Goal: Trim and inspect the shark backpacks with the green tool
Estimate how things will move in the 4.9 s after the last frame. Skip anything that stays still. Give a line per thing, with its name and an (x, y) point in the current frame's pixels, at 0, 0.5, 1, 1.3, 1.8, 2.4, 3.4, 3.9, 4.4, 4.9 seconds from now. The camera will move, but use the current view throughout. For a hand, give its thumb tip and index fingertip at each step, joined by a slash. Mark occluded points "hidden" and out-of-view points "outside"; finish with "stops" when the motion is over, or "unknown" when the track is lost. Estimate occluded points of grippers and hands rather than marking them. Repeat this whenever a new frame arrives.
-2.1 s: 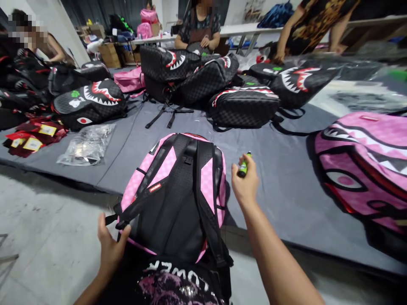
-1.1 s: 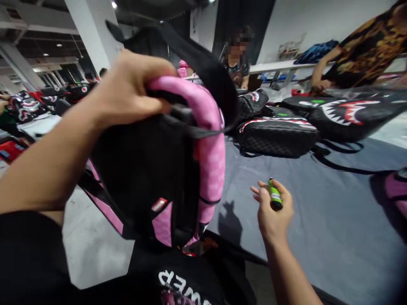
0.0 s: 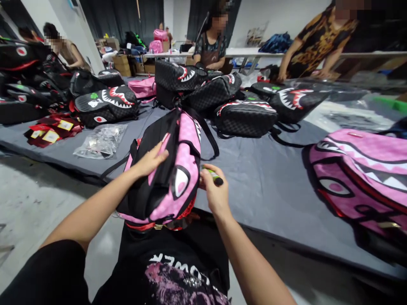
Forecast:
pink and black shark backpack: (164, 174) (179, 189) (180, 192) (182, 188) (183, 178) (185, 173) (187, 170) stops
green pen-shaped tool: (213, 176) (202, 177) (221, 196) (222, 194) (233, 187) (234, 189) (231, 184) stops
left hand: (166, 153)/(164, 142) (188, 204)/(190, 188) (225, 181)/(217, 177) (217, 167)/(208, 162) (216, 174)/(211, 174) (217, 178)/(210, 177) (213, 178)/(208, 179) stops
right hand: (207, 172)/(207, 168) (198, 182)/(193, 172) (216, 198)/(217, 184) (217, 195)/(218, 182) (225, 180)/(225, 181) (221, 179)/(221, 184) (219, 175)/(218, 181) stops

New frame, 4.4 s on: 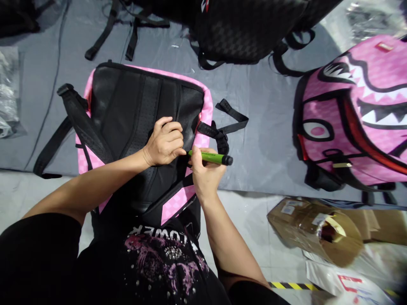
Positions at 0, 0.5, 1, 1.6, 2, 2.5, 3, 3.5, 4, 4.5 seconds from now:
pink and black shark backpack: (144, 141) (144, 140) (145, 141) (142, 171) (131, 186) (150, 213) (152, 208) (164, 194) (161, 189) (160, 184)
green pen-shaped tool: (211, 158) (209, 157) (210, 155) (206, 159) (177, 224) (201, 204) (160, 184) (183, 191) (191, 164) (179, 151)
left hand: (185, 154)/(179, 148) (185, 154)/(179, 149) (187, 154)/(180, 149) (190, 144)/(180, 142) (175, 114)/(151, 114) (143, 175)/(139, 160) (145, 137)/(149, 72) (152, 154)/(167, 87) (155, 142)/(175, 93) (160, 133)/(186, 93)
right hand: (193, 146)/(192, 152) (192, 146)/(190, 152) (192, 147)/(191, 151) (193, 148)/(190, 152) (162, 202)/(157, 202) (189, 192)/(175, 184) (152, 174)/(139, 162) (165, 182)/(165, 162) (175, 160)/(173, 145) (170, 155)/(165, 144)

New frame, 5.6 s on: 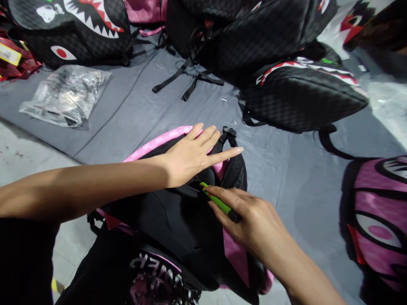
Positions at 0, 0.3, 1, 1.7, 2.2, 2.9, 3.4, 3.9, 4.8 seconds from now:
pink and black shark backpack: (184, 216) (182, 213) (184, 210) (194, 219) (189, 220) (182, 223) (183, 217) stops
green pen-shaped tool: (219, 202) (230, 206) (226, 140) (233, 143) (231, 144) (215, 194) (211, 184) stops
left hand: (198, 165)/(240, 149) (195, 168)/(239, 148) (194, 165)/(226, 131) (184, 158)/(219, 134) (184, 161)/(214, 130) (185, 158)/(211, 131) stops
right hand: (213, 200)/(204, 189) (222, 205)/(212, 192) (194, 165)/(217, 137) (203, 169)/(223, 140) (206, 167)/(222, 140) (206, 194)/(202, 176) (198, 181)/(191, 173) (197, 181)/(189, 174) (197, 182)/(188, 175)

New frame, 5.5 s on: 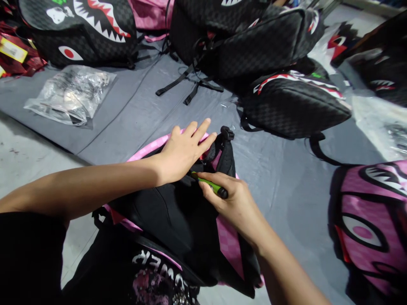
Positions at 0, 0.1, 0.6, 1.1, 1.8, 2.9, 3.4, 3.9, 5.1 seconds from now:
pink and black shark backpack: (184, 212) (185, 212) (184, 215) (185, 239) (174, 236) (163, 220) (161, 219) stops
green pen-shaped tool: (212, 185) (212, 185) (210, 186) (182, 220) (166, 186) (148, 183) stops
left hand: (190, 156)/(214, 133) (190, 156)/(214, 133) (191, 155)/(214, 133) (150, 185)/(175, 152) (133, 163)/(163, 136) (128, 155)/(152, 125) (128, 152)/(153, 125) stops
right hand: (201, 182)/(193, 175) (201, 182)/(193, 175) (200, 183)/(192, 176) (168, 217)/(158, 210) (157, 186)/(152, 184) (142, 184)/(139, 174) (142, 180)/(138, 172) (144, 180)/(137, 170) (147, 179)/(133, 171)

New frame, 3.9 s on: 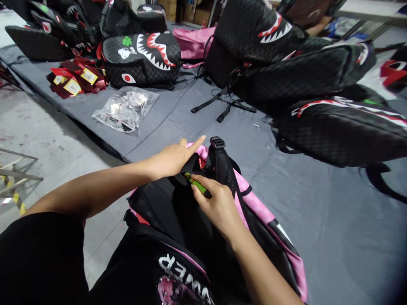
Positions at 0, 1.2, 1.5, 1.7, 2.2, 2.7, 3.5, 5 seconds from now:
pink and black shark backpack: (209, 225) (207, 222) (204, 222) (202, 220) (205, 219) (208, 220) (196, 206) (196, 206)
clear plastic bag of cards: (126, 110) (126, 110) (126, 110) (126, 110) (126, 110) (126, 110) (127, 109) (204, 121)
left hand: (178, 160)/(203, 138) (178, 158)/(202, 139) (178, 159)/(202, 139) (177, 160)/(202, 138) (178, 160)/(202, 139) (179, 158)/(203, 138) (155, 123)/(148, 116) (197, 142)/(194, 137)

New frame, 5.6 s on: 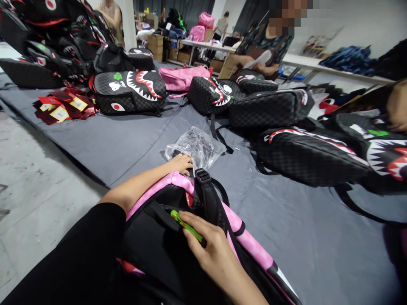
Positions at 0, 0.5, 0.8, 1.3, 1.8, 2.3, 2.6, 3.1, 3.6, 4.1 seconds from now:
pink and black shark backpack: (189, 247) (189, 247) (189, 247) (189, 247) (189, 247) (188, 259) (188, 256) (187, 257) (182, 251) (184, 246)
green pen-shaped tool: (188, 227) (208, 249) (264, 274) (259, 288) hidden hidden hidden (229, 246) (202, 227) (262, 269)
black and pink card: hidden (178, 157) (173, 154) (172, 159) (170, 153) (189, 208) (188, 208) hidden hidden hidden
left hand: (189, 171)/(191, 170) (176, 156)/(177, 157) (169, 150)/(166, 152) (171, 156)/(168, 156) (164, 144)/(164, 150) (163, 215)/(170, 196) (160, 219)/(162, 206) (153, 221)/(150, 206) (147, 212)/(142, 189) (150, 207)/(143, 184)
right hand: (186, 229)/(174, 215) (204, 250)/(194, 230) (258, 267)/(256, 238) (287, 280)/(269, 251) unknown

